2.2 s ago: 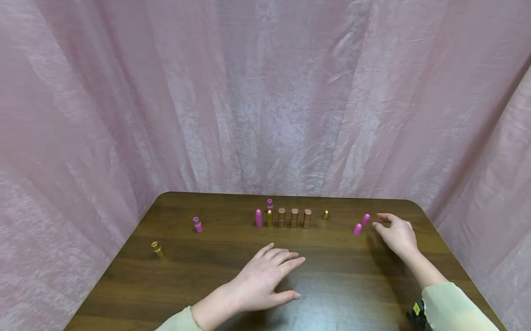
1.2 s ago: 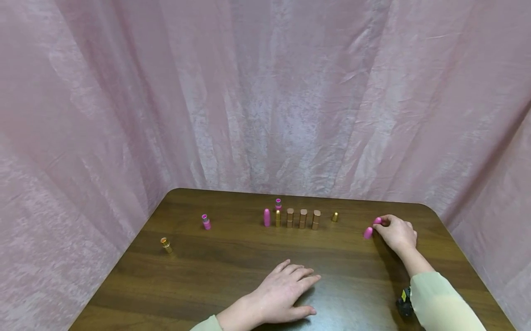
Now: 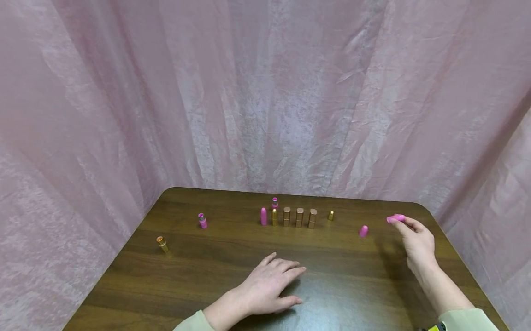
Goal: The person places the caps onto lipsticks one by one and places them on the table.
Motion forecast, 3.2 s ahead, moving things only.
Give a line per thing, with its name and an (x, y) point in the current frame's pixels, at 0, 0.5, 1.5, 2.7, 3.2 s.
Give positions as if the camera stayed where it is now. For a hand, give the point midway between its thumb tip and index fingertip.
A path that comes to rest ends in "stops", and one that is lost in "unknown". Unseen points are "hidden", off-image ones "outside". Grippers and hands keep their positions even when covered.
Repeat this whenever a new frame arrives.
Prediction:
pink lipstick cap: (396, 219) (383, 232) (370, 239) stops
pink lipstick tube: (202, 222) (202, 222) (202, 221) (206, 218) (218, 216)
left hand: (301, 282) (284, 273) (198, 219) (206, 219) (216, 218)
right hand: (386, 217) (378, 229) (366, 236) stops

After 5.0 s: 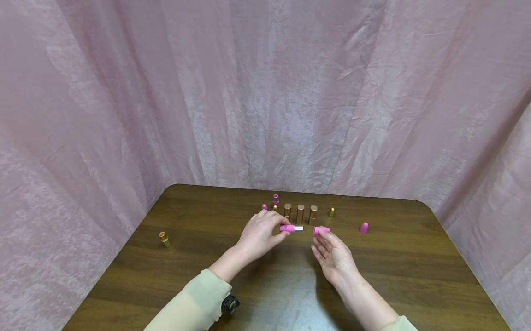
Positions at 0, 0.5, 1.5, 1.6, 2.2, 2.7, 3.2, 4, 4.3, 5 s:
pink lipstick cap: (322, 230) (311, 231) (309, 233) (306, 233) (273, 222) (250, 209) stops
pink lipstick tube: (290, 228) (292, 230) (295, 234) (293, 235) (266, 226) (251, 216) stops
left hand: (286, 229) (289, 230) (293, 234) (292, 235) (266, 228) (249, 216) (250, 214) (239, 211) (240, 213) (273, 254)
right hand: (318, 229) (306, 229) (301, 232) (300, 231) (300, 229) (321, 233) (329, 238) (349, 234) (369, 230) (371, 226)

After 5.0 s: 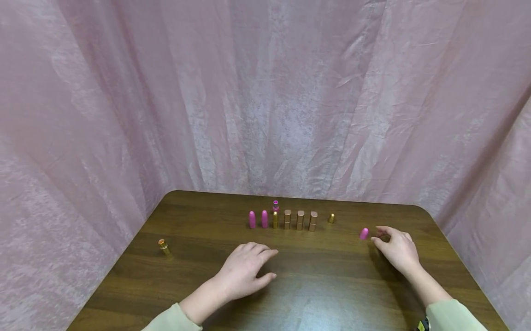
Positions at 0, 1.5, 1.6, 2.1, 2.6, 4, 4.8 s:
pink lipstick cap: (364, 234) (368, 231) (368, 231) (371, 234) (374, 231) (380, 232) (375, 232)
left hand: (274, 261) (282, 273) (281, 273) (280, 271) (278, 271) (265, 260) (262, 197)

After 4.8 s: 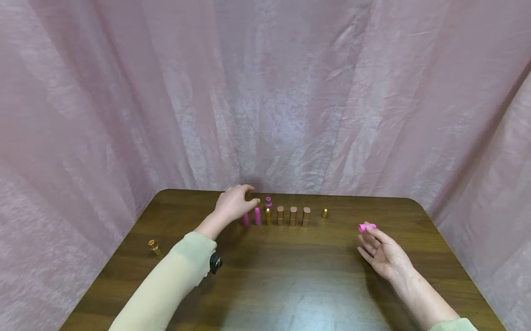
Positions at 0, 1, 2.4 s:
pink lipstick tube: (268, 202) hidden (258, 208)
left hand: (254, 194) (267, 205) (256, 214)

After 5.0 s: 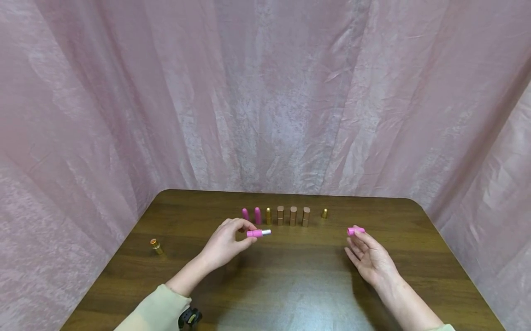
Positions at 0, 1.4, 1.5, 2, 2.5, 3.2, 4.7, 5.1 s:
pink lipstick cap: (356, 231) (315, 228) (314, 228) (311, 230) (309, 233) (255, 226) (230, 214) (230, 214)
pink lipstick tube: (257, 234) (294, 229) (294, 229) (296, 231) (295, 234) (251, 233) (232, 222) (232, 222)
left hand: (254, 236) (291, 230) (291, 230) (294, 231) (294, 235) (252, 233) (222, 215) (248, 250)
right hand: (352, 229) (312, 227) (311, 227) (307, 229) (304, 233) (302, 233) (338, 226) (331, 216)

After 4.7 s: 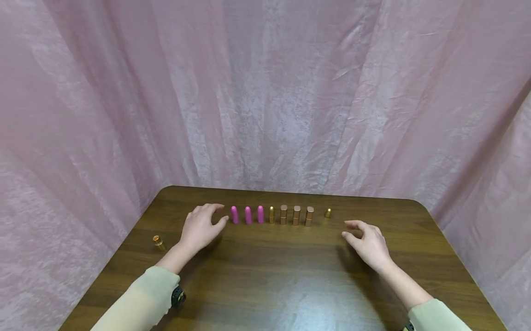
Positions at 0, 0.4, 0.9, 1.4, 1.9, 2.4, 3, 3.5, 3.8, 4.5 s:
gold lipstick cap: (328, 213) (328, 213) (328, 213) (327, 212) (340, 215) (358, 225) (367, 234) (366, 238) stops
gold lipstick tube: (159, 243) (159, 243) (159, 243) (159, 243) (159, 243) (159, 243) (159, 243) (159, 243) (159, 242) (178, 234)
left hand: (225, 213) (251, 249) (250, 262) (247, 264) (239, 257) (218, 239) (150, 232) (156, 246) (159, 246) (177, 237)
right hand: (341, 226) (335, 216) (324, 211) (325, 212) (338, 216) (352, 224) (362, 231) (361, 235) stops

